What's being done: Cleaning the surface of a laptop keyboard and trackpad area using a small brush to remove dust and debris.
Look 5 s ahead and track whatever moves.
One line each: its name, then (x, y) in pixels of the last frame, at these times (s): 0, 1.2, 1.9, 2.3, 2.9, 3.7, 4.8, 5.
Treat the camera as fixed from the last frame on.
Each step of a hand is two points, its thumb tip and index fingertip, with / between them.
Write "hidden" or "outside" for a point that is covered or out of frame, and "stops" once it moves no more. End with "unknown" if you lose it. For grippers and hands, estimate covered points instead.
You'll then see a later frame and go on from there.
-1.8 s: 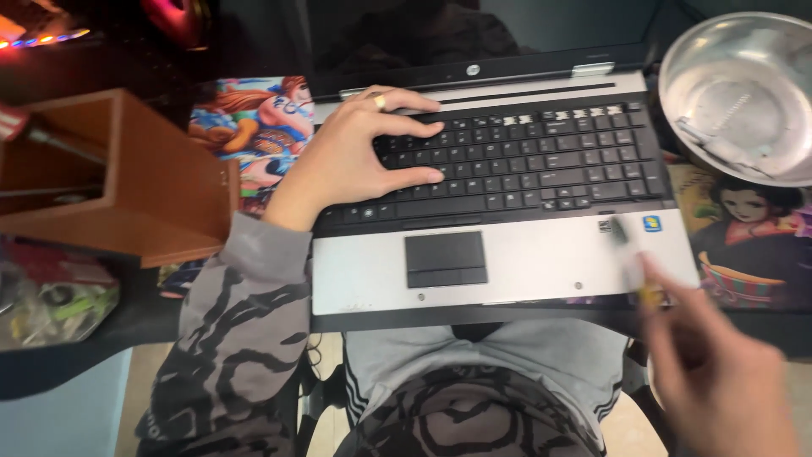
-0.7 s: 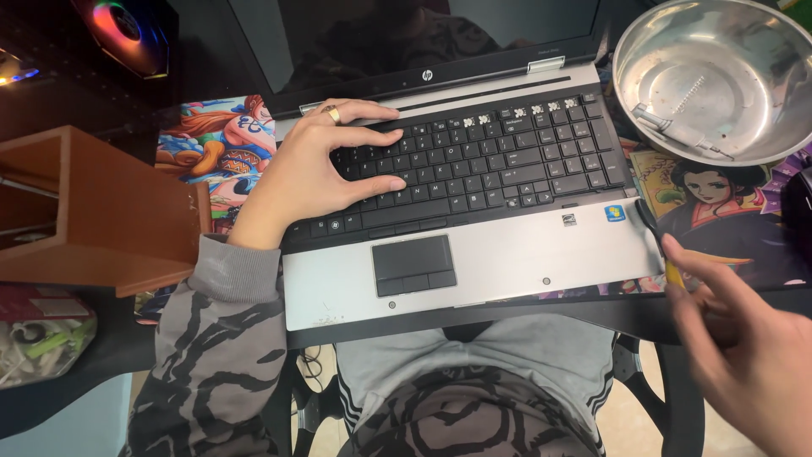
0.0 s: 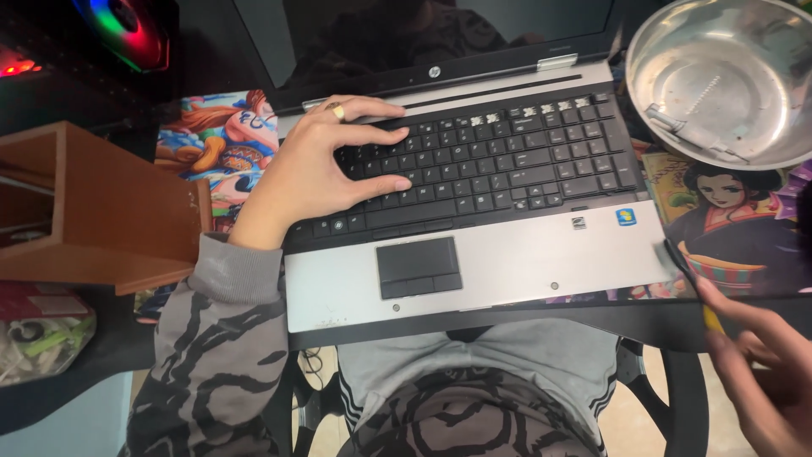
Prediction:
yellow and black toothbrush: (709, 314) (643, 341) (580, 325) (608, 318) (640, 274) (540, 319) (478, 320) (463, 318)
right hand: (708, 333)/(695, 279) (656, 344)/(644, 309) (592, 342)/(579, 292) (605, 348)/(590, 300) (635, 303)/(629, 255) (550, 347)/(526, 291) (492, 347)/(469, 289) (475, 348)/(451, 286)

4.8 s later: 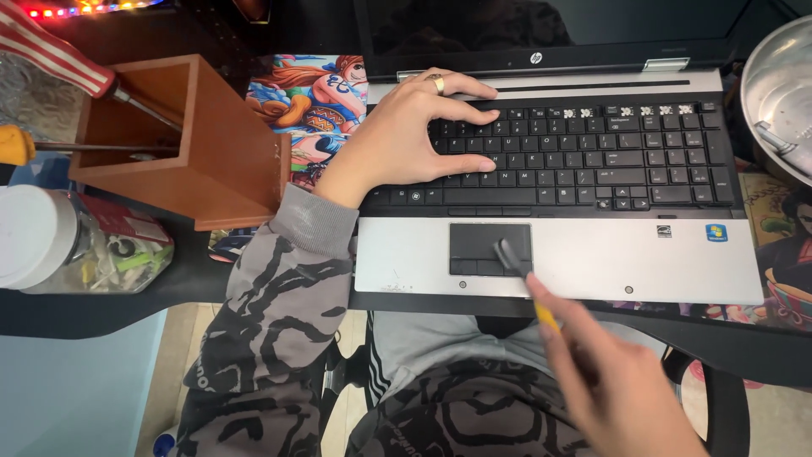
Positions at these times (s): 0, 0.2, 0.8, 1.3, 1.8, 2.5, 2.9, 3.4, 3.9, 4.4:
yellow and black toothbrush: (542, 311) (526, 307) (508, 299) (510, 315) (511, 322) (478, 299) (449, 315) (449, 306) (419, 298) (412, 265)
left hand: (494, 165)/(497, 123) (494, 167)/(497, 124) (495, 167)/(495, 126) (496, 167)/(497, 126) (495, 167)/(497, 125) (497, 166)/(495, 125) (496, 168)/(498, 126) (496, 167)/(497, 126) (495, 161)/(499, 122) (494, 148)/(499, 123)
right hand: (552, 340)/(536, 280) (536, 338)/(517, 274) (516, 337)/(494, 277) (519, 353)/(496, 290) (521, 353)/(496, 291) (481, 338)/(459, 274) (458, 346)/(431, 287) (456, 342)/(428, 284) (432, 332)/(399, 273) (425, 297)/(394, 243)

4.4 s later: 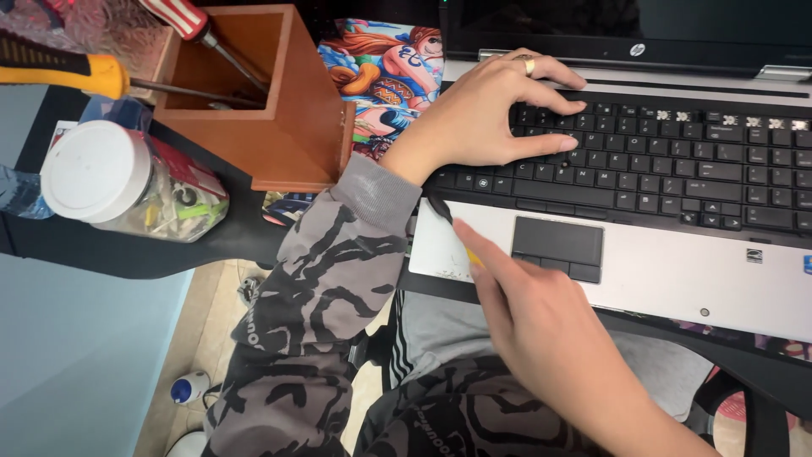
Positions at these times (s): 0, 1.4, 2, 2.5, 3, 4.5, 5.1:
yellow and black toothbrush: (471, 254) (530, 323) (601, 350) (649, 358) (657, 359) outside outside
right hand: (481, 289)/(454, 229) (537, 359)/(516, 289) (592, 382)/(584, 316) (653, 379)/(647, 313) (668, 385)/(666, 315) outside outside

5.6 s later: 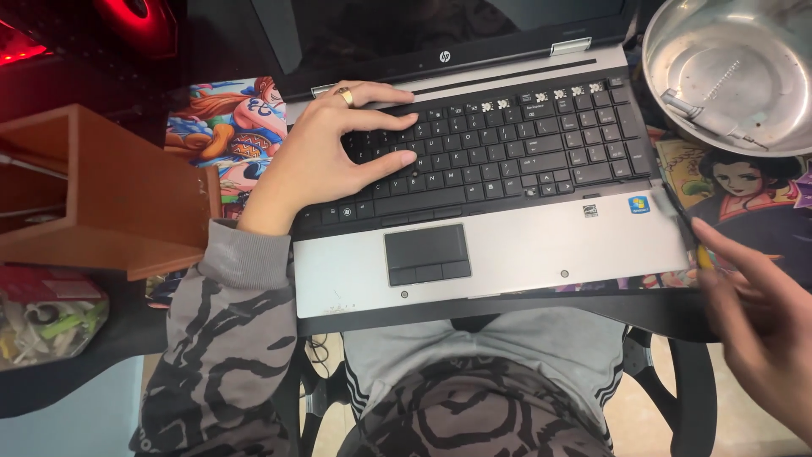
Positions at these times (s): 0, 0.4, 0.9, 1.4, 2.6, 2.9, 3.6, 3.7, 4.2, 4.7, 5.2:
yellow and black toothbrush: (702, 255) (660, 319) (643, 319) (690, 304) (732, 162) (790, 48) (687, 71) (687, 72) (676, 73) (676, 73) hidden
left hand: (413, 155)/(417, 126) (414, 154)/(416, 127) (412, 155)/(417, 127) (414, 156)/(418, 127) (415, 153)/(419, 129) (414, 154)/(419, 130) (415, 155)/(419, 130) (414, 154)/(419, 130) (413, 162)/(404, 123) (372, 225)/(342, 182) (371, 227)/(343, 182)
right hand: (709, 283)/(694, 230) (671, 340)/(656, 284) (653, 340)/(648, 281) (689, 320)/(683, 274) (729, 200)/(733, 138) (796, 58)/(785, 33) (694, 70)/(691, 64) (693, 71)/(690, 57) (547, 125)/(530, 101) (452, 153)/(414, 125) (360, 132)/(332, 127)

